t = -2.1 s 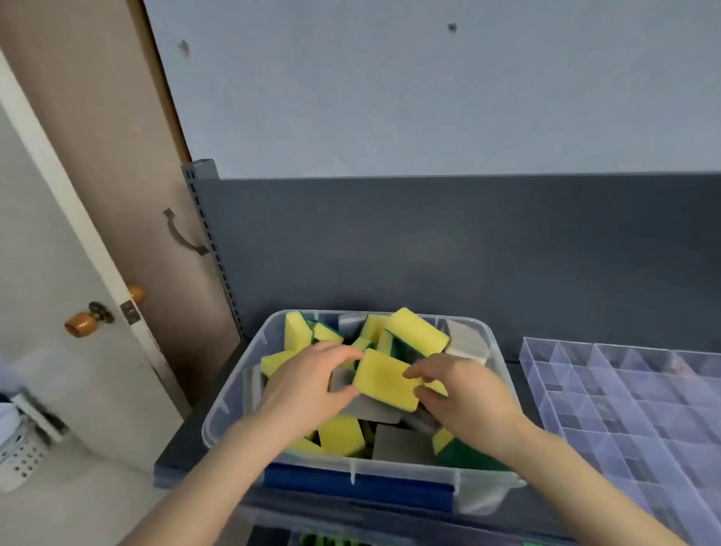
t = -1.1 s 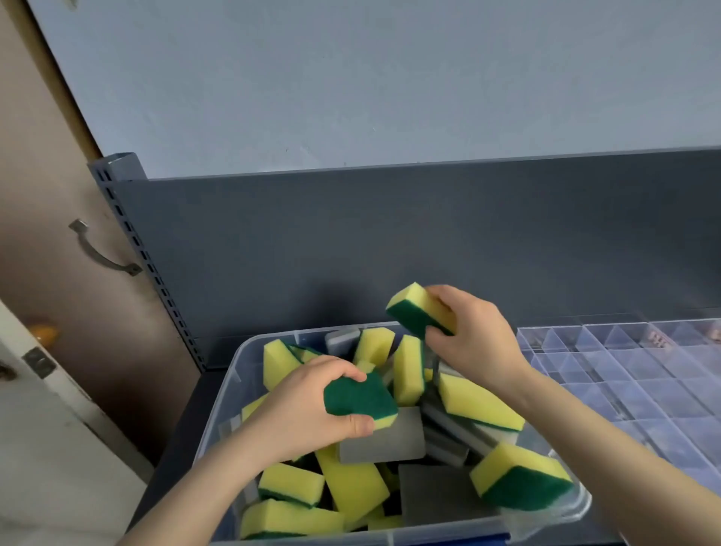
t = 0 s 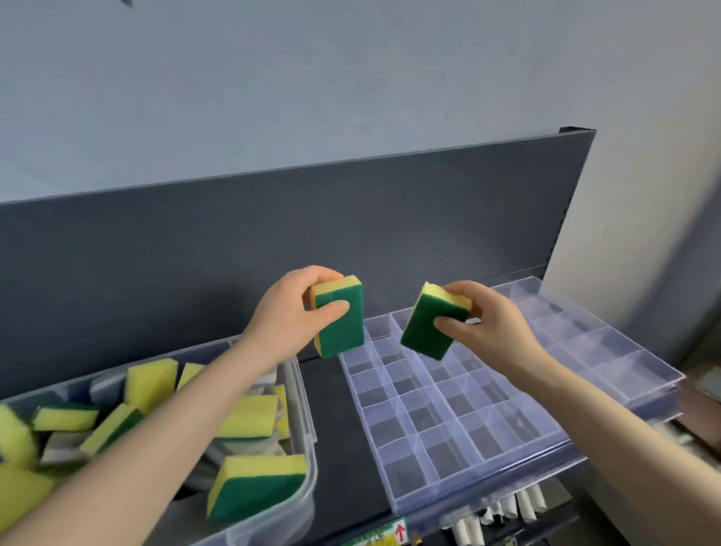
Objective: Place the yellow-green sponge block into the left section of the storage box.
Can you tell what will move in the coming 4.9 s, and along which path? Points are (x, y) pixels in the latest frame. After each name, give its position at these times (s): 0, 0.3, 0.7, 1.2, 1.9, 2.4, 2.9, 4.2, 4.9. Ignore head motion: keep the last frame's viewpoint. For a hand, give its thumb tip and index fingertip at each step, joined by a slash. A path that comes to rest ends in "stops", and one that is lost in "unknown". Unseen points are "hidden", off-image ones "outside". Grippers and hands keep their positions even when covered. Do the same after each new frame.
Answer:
yellow-green sponge: (339, 316) (366, 313) (356, 310) (353, 324) (357, 338) (356, 334) stops
yellow-green sponge: (435, 321) (449, 312) (415, 305) (388, 313) (384, 326) stops
yellow-green sponge: (246, 417) (246, 417) (246, 417) (246, 417) hidden hidden hidden (225, 415) (226, 404)
left hand: (344, 304)/(345, 280) (375, 310)/(367, 290) (357, 306)/(355, 287) (348, 314)/(350, 299) (362, 337)/(357, 319) (365, 334)/(353, 306) (351, 318)/(341, 297) (135, 406)/(135, 381) (109, 416)/(113, 372)
right hand: (439, 317)/(439, 293) (452, 308)/(446, 288) (421, 304)/(414, 287) (393, 309)/(383, 297) (389, 329)/(380, 323) (392, 321)/(378, 305) (389, 314)/(371, 293) (192, 429)/(180, 393) (215, 414)/(196, 398)

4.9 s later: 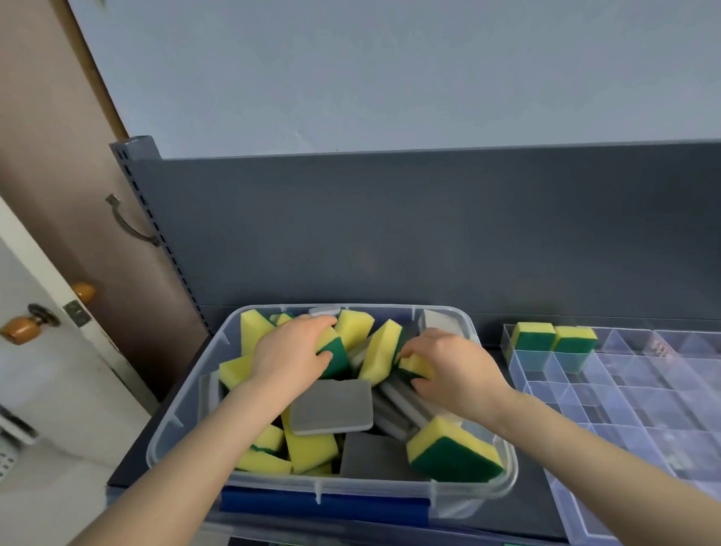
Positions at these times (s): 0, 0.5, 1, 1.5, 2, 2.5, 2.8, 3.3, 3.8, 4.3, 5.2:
yellow-green sponge: (330, 351) (368, 288) (494, 310) (566, 330) (567, 348) (559, 365) (560, 366) (554, 364) stops
yellow-green sponge: (417, 365) (458, 345) (574, 361) (633, 351) (604, 353) (590, 368) stops
yellow-green sponge: (237, 371) (237, 371) (237, 371) (237, 371) (237, 371) (237, 371) (237, 371) (237, 371) (237, 371) (237, 371) (269, 387)
yellow-green sponge: (381, 351) (381, 351) (381, 351) (381, 351) (381, 351) (381, 351) (381, 351) (381, 351) (381, 351) (381, 351) (359, 326)
left hand: (330, 341)/(336, 307) (362, 273)/(368, 236) (484, 301)/(501, 268) (553, 325)/(565, 304) (558, 343)/(563, 326) (554, 369)/(558, 347) (556, 368)/(563, 347) (569, 358)/(562, 325) (447, 334)/(437, 310) (327, 337)/(323, 317) (275, 386)/(278, 359)
right hand: (416, 372)/(398, 351) (453, 336)/(445, 303) (591, 356)/(584, 315) (655, 350)/(643, 322) (624, 353)/(604, 327) (610, 369)/(581, 353) (606, 370)/(582, 362) (617, 360)/(599, 328) (552, 347)/(532, 327) (465, 339)/(446, 323) (364, 338)/(350, 311)

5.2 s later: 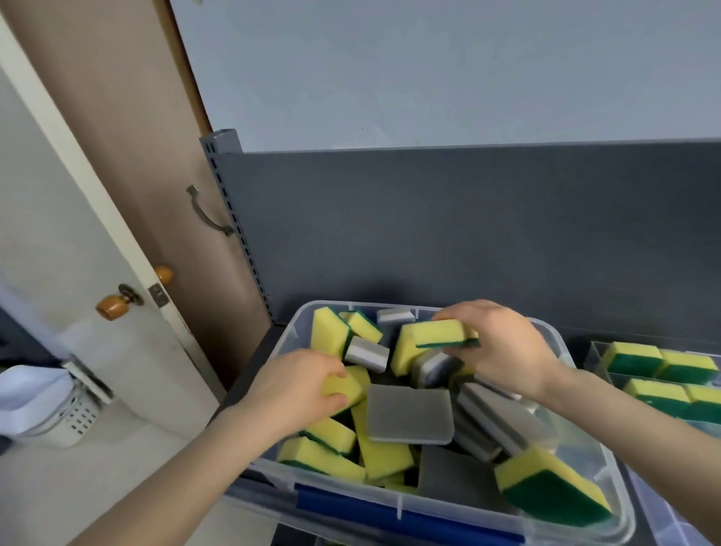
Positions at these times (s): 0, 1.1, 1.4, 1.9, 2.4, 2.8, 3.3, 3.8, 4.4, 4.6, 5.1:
yellow-green sponge: (341, 387) (431, 336) (525, 338) (705, 361) outside (703, 429) (687, 446) (685, 445) (680, 444) stops
yellow-green sponge: (439, 334) (545, 343) (678, 372) outside outside outside outside outside outside stops
left hand: (352, 390)/(352, 361) (437, 332)/(434, 300) (523, 339)/(534, 303) (705, 368)/(712, 321) outside (703, 427)/(707, 389) (688, 449)/(692, 411) (685, 448)/(692, 406) (696, 411)/(657, 365) (591, 420)/(555, 387) (429, 430)/(408, 383)
right hand: (447, 348)/(433, 318) (556, 341)/(561, 318) (689, 375)/(702, 348) outside outside outside outside outside outside outside/(692, 392) (570, 466)/(538, 413)

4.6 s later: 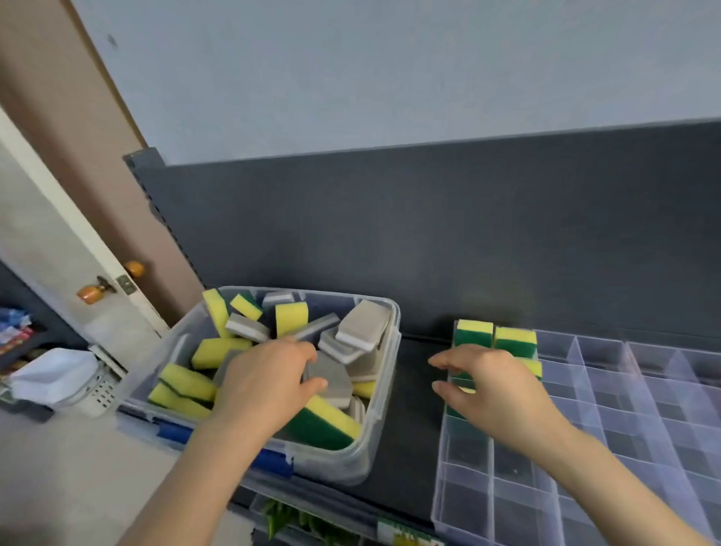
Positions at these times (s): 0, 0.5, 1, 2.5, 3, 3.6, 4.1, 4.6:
yellow-green sponge: (188, 382) (187, 383) (185, 384) (210, 308) (349, 341) (463, 400) (457, 415) (458, 440)
yellow-green sponge: (323, 422) (323, 422) (313, 418) (305, 359) (454, 383) (558, 432) (538, 441) (530, 460)
left hand: (332, 369)/(323, 346) (223, 376)/(227, 343) (171, 369)/(182, 346) (216, 305)/(221, 277) (361, 339)/(367, 310) (465, 397)/(466, 358) (458, 416)/(459, 383) (459, 437)/(465, 406)
right hand: (431, 379)/(423, 350) (308, 402)/(307, 365) (281, 412)/(276, 382) (310, 360)/(307, 336) (467, 387)/(465, 357) (571, 436)/(569, 400) (549, 450)/(546, 414) (541, 465)/(533, 430)

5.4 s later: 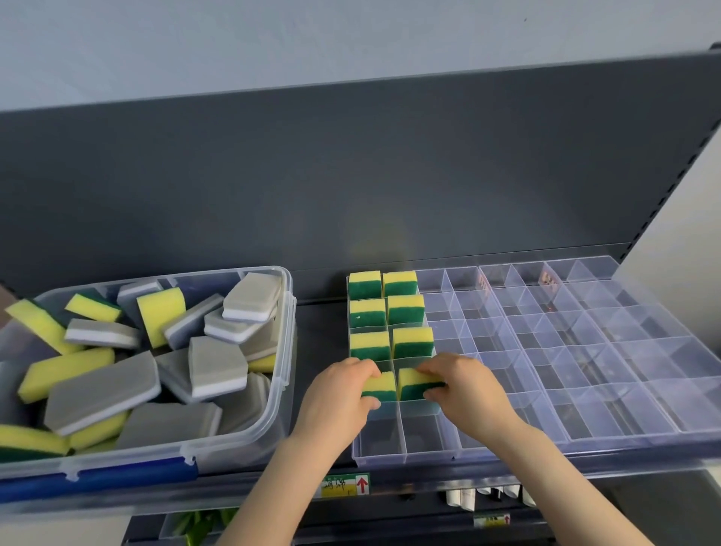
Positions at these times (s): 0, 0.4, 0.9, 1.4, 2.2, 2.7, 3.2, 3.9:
yellow-green sponge: (380, 386) (380, 386) (354, 396) stops
yellow-green sponge: (42, 325) (42, 325) (42, 325) (42, 325) (42, 332) outside outside outside
yellow-green sponge: (94, 306) (94, 306) (94, 306) (94, 306) (94, 306) (94, 306) (91, 315) (89, 281)
left hand: (381, 388)/(384, 360) (385, 390)/(384, 351) (267, 365)/(260, 341) (85, 379)/(84, 353) (43, 279)/(11, 309) outside outside outside
right hand: (428, 387)/(412, 370) (425, 388)/(412, 356) (330, 370)/(316, 343) (220, 360)/(211, 348) (117, 295)/(113, 294) (110, 293)/(81, 293) (108, 297)/(83, 310) (94, 287)/(90, 261)

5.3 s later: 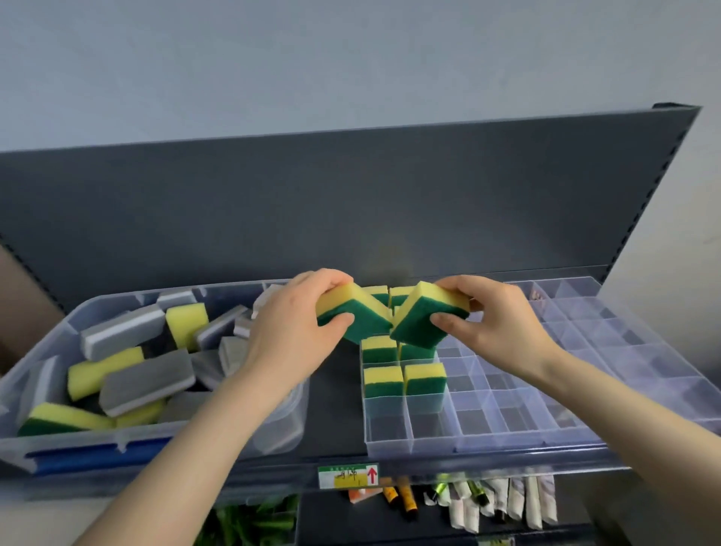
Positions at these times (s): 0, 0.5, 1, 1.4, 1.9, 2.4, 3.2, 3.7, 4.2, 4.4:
yellow-green sponge: (355, 312) (393, 363) (393, 406) (398, 421) (401, 422) (403, 421) (398, 426) hidden hidden hidden
yellow-green sponge: (428, 314) (464, 363) (449, 398) (440, 418) (437, 420) (441, 419) (445, 422) hidden hidden hidden
left hand: (348, 314)/(351, 279) (379, 359)/(385, 326) (389, 401)/(395, 367) (400, 422)/(409, 391) (404, 423)/(412, 390) (415, 421)/(411, 375) (225, 357)/(225, 331) (66, 338)/(74, 318) (56, 420)/(96, 382) (39, 432)/(92, 398)
right hand: (433, 315)/(428, 291) (466, 367)/(459, 341) (451, 401)/(444, 372) (441, 423)/(427, 393) (440, 426)/(426, 407) (443, 421)/(428, 379) (330, 341)/(312, 326) (200, 327)/(189, 318) (156, 345)/(150, 334) (156, 342)/(147, 333)

